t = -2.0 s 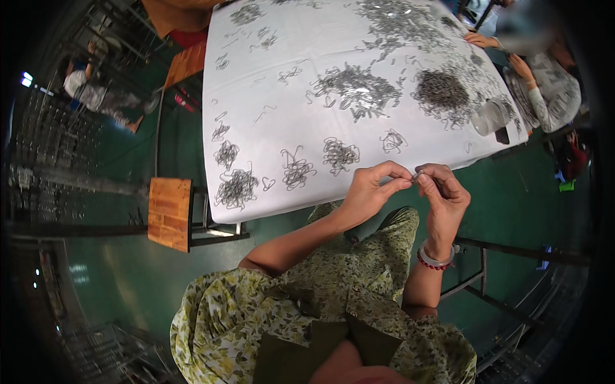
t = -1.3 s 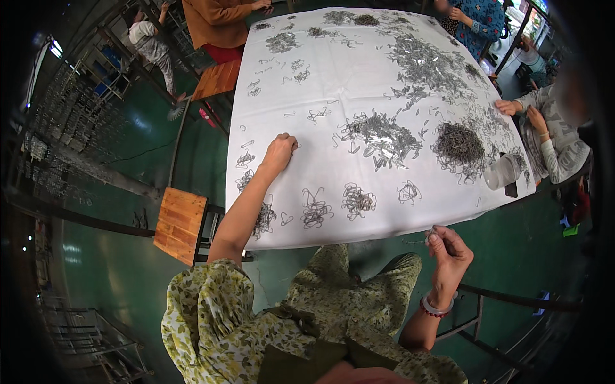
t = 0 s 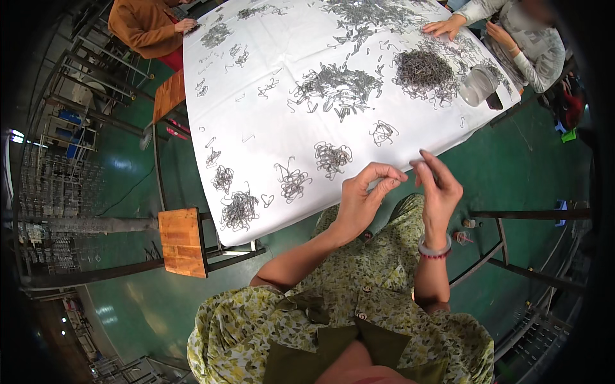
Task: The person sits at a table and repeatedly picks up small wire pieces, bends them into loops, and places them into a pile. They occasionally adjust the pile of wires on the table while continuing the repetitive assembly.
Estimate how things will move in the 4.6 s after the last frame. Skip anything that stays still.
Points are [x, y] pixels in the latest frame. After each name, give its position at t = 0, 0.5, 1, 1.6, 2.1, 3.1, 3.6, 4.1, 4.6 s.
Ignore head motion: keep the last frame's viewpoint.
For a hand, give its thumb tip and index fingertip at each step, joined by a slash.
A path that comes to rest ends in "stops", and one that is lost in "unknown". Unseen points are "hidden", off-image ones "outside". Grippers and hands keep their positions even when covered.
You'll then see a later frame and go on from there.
chain of linked wire hooks and metal clips: [405, 176] [388, 177] [389, 180] [405, 174] [408, 176] [400, 188] [409, 195] [396, 197] [406, 183]
small wire hook: [249, 138] [249, 138] [249, 138] [249, 138] [249, 138] hidden hidden [260, 146] [411, 175]
left hand: [394, 180]/[395, 176] [382, 180]/[382, 175] [383, 181]/[383, 176] [399, 178]/[399, 172] [403, 179]/[405, 173] [259, 138]/[257, 131] [255, 144]/[251, 135] [253, 149]/[253, 145] [403, 179]/[403, 173]
right hand: [414, 165]/[415, 152] [368, 112]/[363, 112] [391, 122]/[388, 118] [413, 176]/[414, 169] [419, 170]/[420, 164] [437, 168]/[439, 155] [438, 171]/[439, 155] [430, 180]/[433, 164] [417, 178]/[420, 166]

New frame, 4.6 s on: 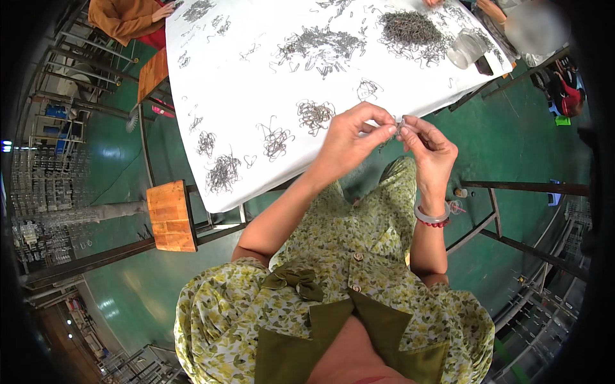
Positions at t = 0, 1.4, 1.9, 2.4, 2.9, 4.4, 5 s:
chain of linked wire hooks and metal clips: [392, 134] [373, 128] [382, 118] [379, 120] [377, 128] [391, 130] [369, 135]
left hand: [389, 129]/[388, 123] [369, 133]/[367, 126] [375, 120]/[374, 116] [376, 127]/[373, 117] [272, 76]/[271, 75] [381, 129]/[382, 124] [365, 134]/[366, 130]
right hand: [405, 130]/[407, 118] [360, 71]/[358, 68] [389, 120]/[389, 111] [395, 118]/[396, 108] [403, 120]/[404, 108] [397, 130]/[399, 119] [352, 75]/[348, 75]

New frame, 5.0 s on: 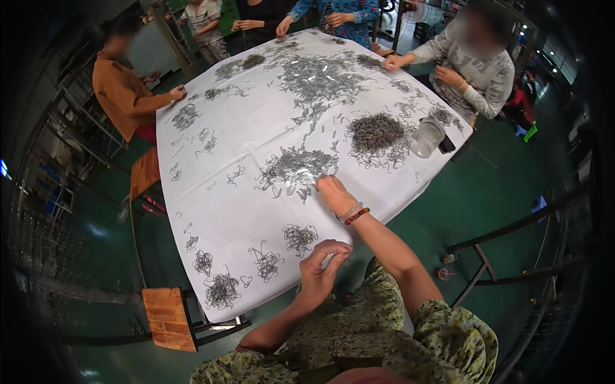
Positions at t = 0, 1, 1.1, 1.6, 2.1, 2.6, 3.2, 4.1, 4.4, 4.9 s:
chain of linked wire hooks and metal clips: [346, 254] [363, 249] [352, 252] [345, 253] [350, 258] [355, 247] [344, 248] [364, 241] [363, 241] [352, 255]
left hand: [343, 254]/[343, 251] [356, 254]/[356, 247] [354, 253]/[353, 243] [275, 188]/[270, 189] [345, 230]/[347, 224] [352, 242]/[352, 238] [347, 245]/[348, 241] [358, 242]/[358, 237] [359, 242]/[360, 236] [275, 182]/[274, 181]
right hand: [327, 190]/[324, 190] [367, 249]/[368, 243] [365, 247]/[366, 239] [367, 244]/[367, 238] [367, 239]/[369, 225] [363, 243]/[362, 233] [317, 182]/[311, 178] [372, 242]/[373, 235] [368, 240]/[370, 233] [371, 239]/[374, 230]

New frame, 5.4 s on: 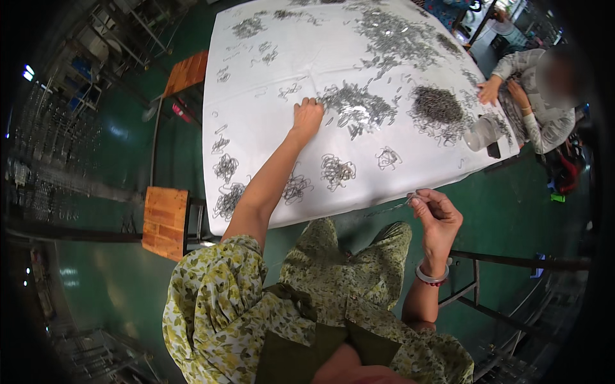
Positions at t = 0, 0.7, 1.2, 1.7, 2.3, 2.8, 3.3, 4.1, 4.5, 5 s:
chain of linked wire hooks and metal clips: [392, 206] [392, 221] [390, 221] [394, 222] [395, 211] [390, 201] [392, 196] [395, 197] [386, 207] [390, 210]
left hand: [316, 114]/[318, 112] [298, 118]/[296, 117] [303, 120]/[299, 119] [340, 131]/[339, 131] [403, 200]/[402, 195] [389, 200]/[391, 195] [388, 197]/[390, 192] [387, 196]/[389, 187] [304, 121]/[307, 119] [318, 125]/[316, 126]
right hand: [413, 199]/[418, 190] [411, 212]/[416, 204] [413, 213]/[417, 206] [411, 213]/[415, 204] [406, 209]/[411, 197] [386, 130]/[383, 125] [390, 144]/[388, 139] [408, 192]/[411, 187] [418, 199]/[420, 192] [415, 201]/[420, 188]

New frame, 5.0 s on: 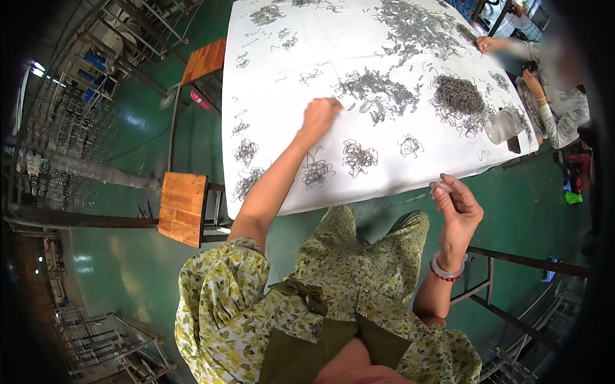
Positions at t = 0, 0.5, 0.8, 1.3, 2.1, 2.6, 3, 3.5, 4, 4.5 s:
chain of linked wire hooks and metal clips: [411, 199] [412, 198] [416, 194] [417, 202] [417, 198] [414, 194] [429, 192] [437, 183] [434, 181] [419, 183]
left hand: [339, 111]/[337, 111] [339, 121]/[340, 121] [332, 102]/[327, 103] [331, 96]/[333, 93] [339, 92]/[336, 92] [411, 156]/[412, 155] [436, 179]/[438, 172] [433, 184]/[435, 177] [429, 181]/[430, 176] [415, 185]/[419, 178]
right hand: [437, 190]/[442, 177] [441, 194]/[448, 179] [437, 190]/[441, 180] [446, 197]/[454, 184] [443, 199]/[450, 188] [438, 185]/[441, 175] [444, 182]/[447, 171] [439, 187]/[444, 178] [446, 178]/[451, 166] [412, 113]/[413, 113]

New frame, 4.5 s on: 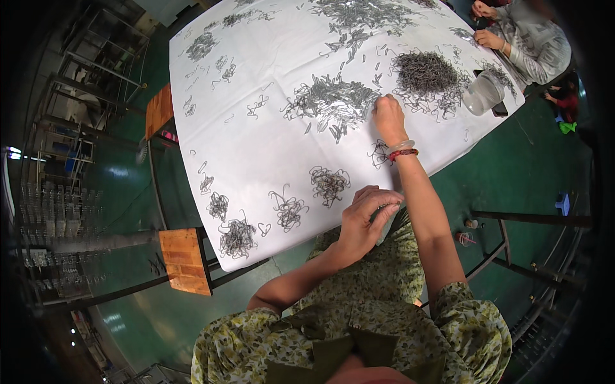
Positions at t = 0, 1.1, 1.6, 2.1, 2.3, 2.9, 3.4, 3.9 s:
chain of linked wire hooks and metal clips: [396, 204] [405, 205] [402, 208] [398, 219] [396, 221] [403, 226] [468, 211] hidden
left hand: [393, 206]/[395, 200] [399, 209]/[399, 202] [372, 94]/[372, 93] [377, 140]/[379, 143] [390, 171]/[393, 174] [422, 204]/[420, 196] [463, 193]/[464, 194] unknown
right hand: [378, 109]/[379, 108] [413, 204]/[415, 197] [418, 213]/[423, 205] [422, 209]/[421, 200] [419, 209]/[419, 198] [424, 204]/[423, 192] [471, 229]/[479, 212] unknown

